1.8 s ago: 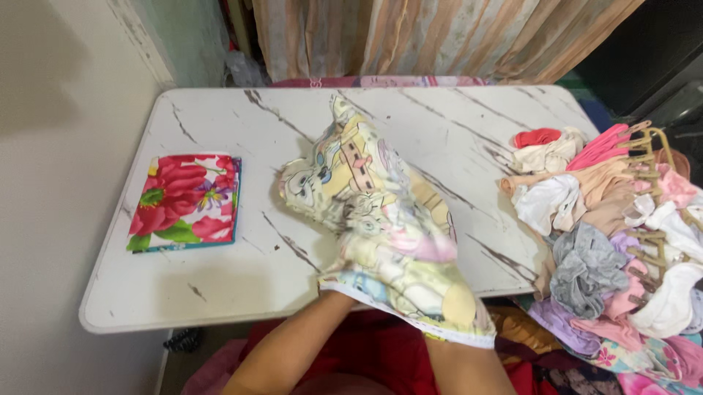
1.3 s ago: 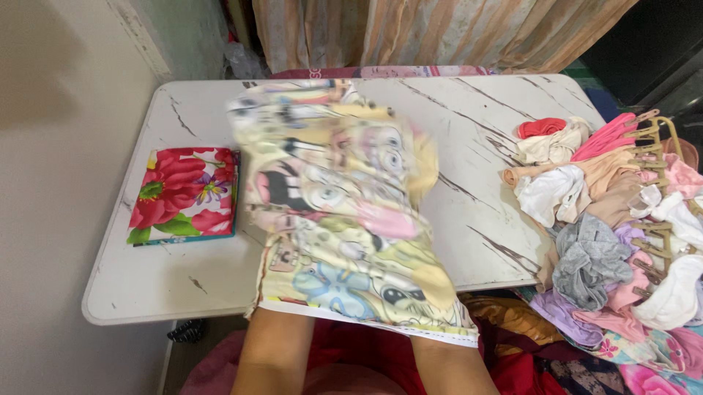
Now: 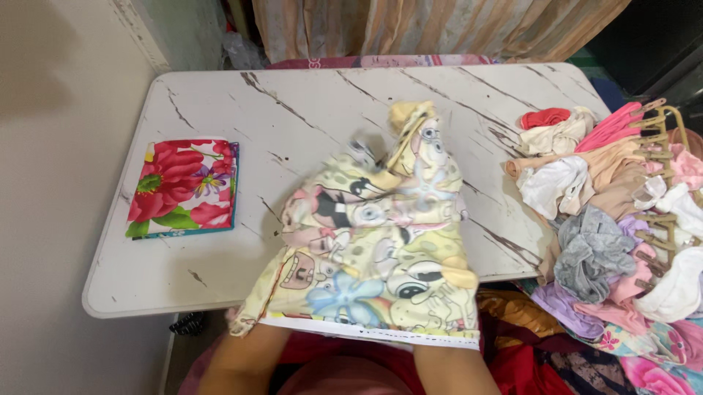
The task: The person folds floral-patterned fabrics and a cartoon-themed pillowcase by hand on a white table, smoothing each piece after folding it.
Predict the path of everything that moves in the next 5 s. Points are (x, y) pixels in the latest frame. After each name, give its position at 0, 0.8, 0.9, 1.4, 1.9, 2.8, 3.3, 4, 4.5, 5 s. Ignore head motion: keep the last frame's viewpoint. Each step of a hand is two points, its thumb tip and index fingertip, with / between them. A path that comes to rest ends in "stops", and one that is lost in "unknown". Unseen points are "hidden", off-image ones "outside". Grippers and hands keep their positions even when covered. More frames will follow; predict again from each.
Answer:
yellow SpongeBob pillowcase: (373, 241) (377, 236) (382, 235) (355, 207) (377, 202) (374, 151) (392, 133) (395, 83) (383, 96) (517, 23)
left hand: (343, 226)/(352, 204) (356, 185)/(361, 161) (357, 174)/(362, 149) (358, 192)/(368, 170) (328, 177)/(338, 153) (310, 208)/(320, 192) (302, 94)/(313, 100) (267, 36)/(280, 15) (277, 15)/outside unknown
right hand: (395, 208)/(389, 189) (358, 230)/(350, 211) (360, 225)/(352, 206) (340, 208)/(328, 186) (447, 160)/(431, 151) (450, 204)/(441, 187) (486, 105)/(478, 108) (494, 66)/(510, 27) (529, 24)/(520, 1) (592, 105)/(584, 104)

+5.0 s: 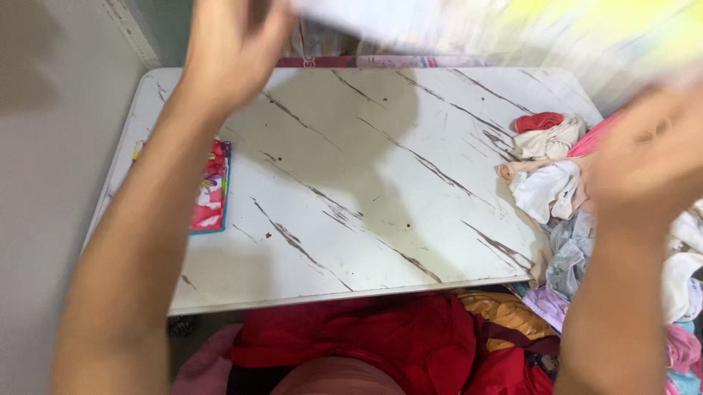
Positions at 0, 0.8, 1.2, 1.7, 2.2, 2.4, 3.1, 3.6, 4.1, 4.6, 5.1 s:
yellow SpongeBob pillowcase: (527, 31) (355, 158) (351, 172) (354, 174) (349, 186) (346, 189) (338, 206) (341, 209) (342, 214) (353, 207) (352, 204)
right hand: (602, 118)/(594, 116) (311, 258)/(301, 229) (439, 172)/(455, 160) (384, 188)/(375, 175) (382, 179)/(382, 170) (388, 169)/(387, 168) (381, 168)/(379, 171) (368, 198)/(370, 185) (386, 216)/(385, 211) (383, 201)/(383, 196) (379, 202)/(379, 204)

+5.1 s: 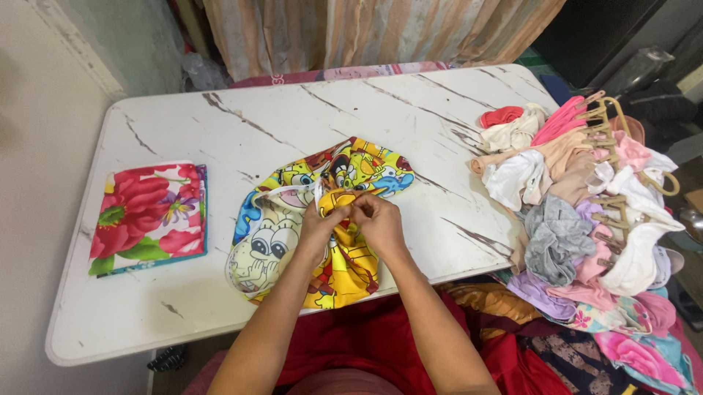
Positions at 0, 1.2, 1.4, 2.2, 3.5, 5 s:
yellow SpongeBob pillowcase: (327, 214) (319, 213) (319, 214) (323, 224) (331, 122) (316, 148)
left hand: (345, 209)/(339, 198) (346, 207)/(341, 196) (342, 201)/(336, 193) (336, 207)/(320, 182) (175, 79)/(149, 42) (228, 230)/(236, 217)
right hand: (353, 208)/(353, 210) (353, 202)/(359, 193) (355, 206)/(359, 194) (378, 186)/(376, 181) (540, 65)/(538, 59) (414, 175)/(412, 171)

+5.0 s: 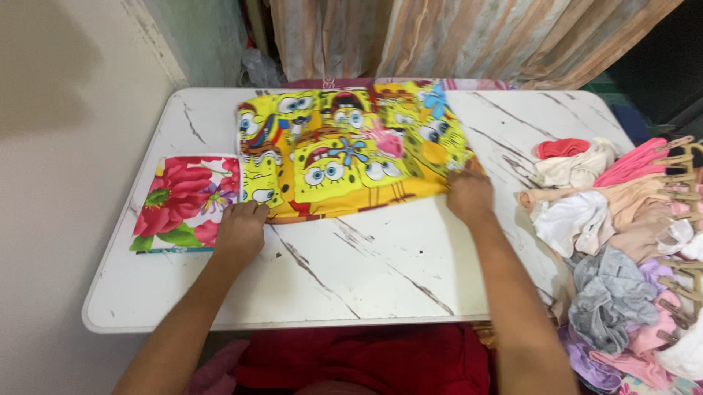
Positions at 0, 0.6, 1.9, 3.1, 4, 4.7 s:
yellow SpongeBob pillowcase: (354, 151) (384, 198) (377, 200) (375, 206) (376, 204) (376, 219)
left hand: (257, 224)/(266, 211) (249, 265)/(257, 251) (250, 224)/(248, 197) (306, 243)/(281, 211) (269, 155)/(272, 146) (244, 215)/(252, 208)
right hand: (452, 192)/(451, 187) (521, 266)/(515, 249) (503, 214)/(513, 194) (463, 231)/(481, 203) (488, 151)/(485, 146) (519, 209)/(514, 206)

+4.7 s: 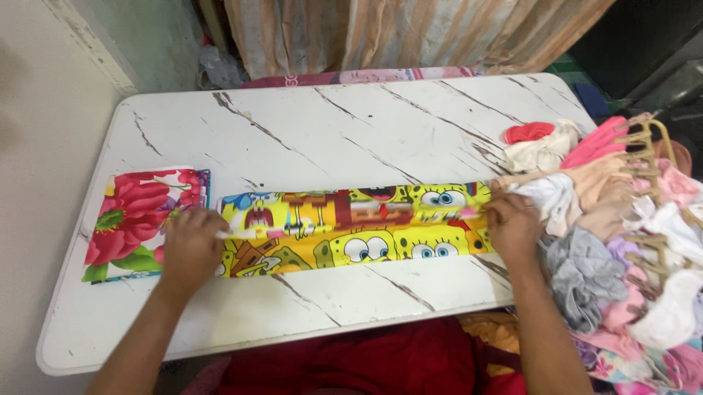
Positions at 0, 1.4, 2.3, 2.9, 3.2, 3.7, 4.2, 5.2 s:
yellow SpongeBob pillowcase: (354, 228) (365, 229) (370, 225) (387, 235) (384, 227) (386, 227) (388, 224) (393, 231)
left hand: (217, 235)/(224, 227) (292, 225)/(262, 198) (248, 239)/(233, 224) (307, 214)/(293, 189) (345, 208)/(343, 187) (352, 258)/(330, 210) (349, 261)/(324, 212) (418, 210)/(408, 165)
right hand: (493, 208)/(488, 206) (464, 206)/(483, 185) (309, 247)/(311, 212) (341, 203)/(339, 185) (383, 214)/(390, 177) (383, 229)/(395, 183) (347, 235)/(363, 203) (427, 204)/(417, 179)

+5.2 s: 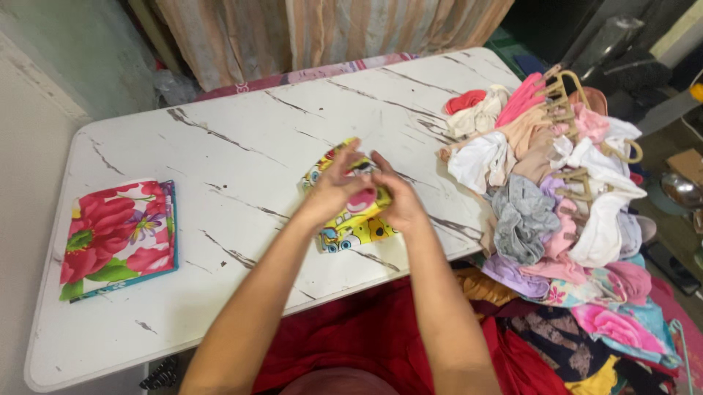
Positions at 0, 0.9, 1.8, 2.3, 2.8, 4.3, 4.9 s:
yellow SpongeBob pillowcase: (351, 203) (315, 200) (345, 201) (358, 205) (369, 206) (290, 183) (109, 227)
left hand: (367, 178)/(354, 140) (273, 209)/(276, 197) (376, 229)/(357, 186) (348, 214)/(334, 183) (344, 216)/(334, 183) (264, 191)/(251, 170) (58, 241)/(30, 228)
right hand: (378, 174)/(369, 153) (327, 196)/(337, 172) (384, 205)/(388, 178) (406, 210)/(405, 181) (340, 201)/(338, 179) (321, 178)/(317, 169) (138, 216)/(138, 165)

